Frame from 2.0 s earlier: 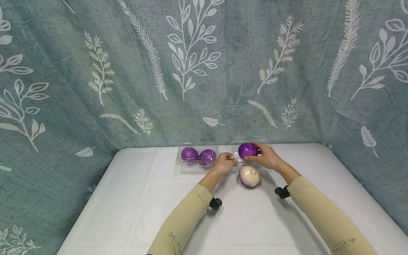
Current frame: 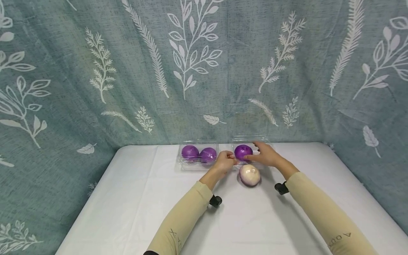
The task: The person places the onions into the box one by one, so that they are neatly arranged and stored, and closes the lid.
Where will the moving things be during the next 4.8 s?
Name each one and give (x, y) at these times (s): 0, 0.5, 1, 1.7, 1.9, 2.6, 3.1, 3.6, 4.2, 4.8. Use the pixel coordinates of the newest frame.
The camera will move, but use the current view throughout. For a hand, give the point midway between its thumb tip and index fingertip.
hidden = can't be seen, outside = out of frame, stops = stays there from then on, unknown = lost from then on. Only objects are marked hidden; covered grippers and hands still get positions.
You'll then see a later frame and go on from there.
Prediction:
cream and purple onion: (250, 175) (250, 175) (250, 175) (250, 175) (250, 175) (249, 175) (250, 175) (256, 172) (260, 167) (262, 158)
right hand: (251, 148) (259, 151) (262, 157) (262, 166) (260, 168) (253, 170) (254, 170) (260, 168) (263, 162) (265, 155)

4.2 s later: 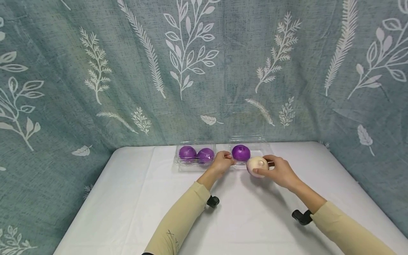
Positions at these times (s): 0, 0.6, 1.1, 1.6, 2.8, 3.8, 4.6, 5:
cream and purple onion: (257, 167) (259, 158) (261, 152) stops
right hand: (260, 162) (262, 155) (264, 150) (262, 147) (269, 127) (276, 123) (276, 147) (275, 149)

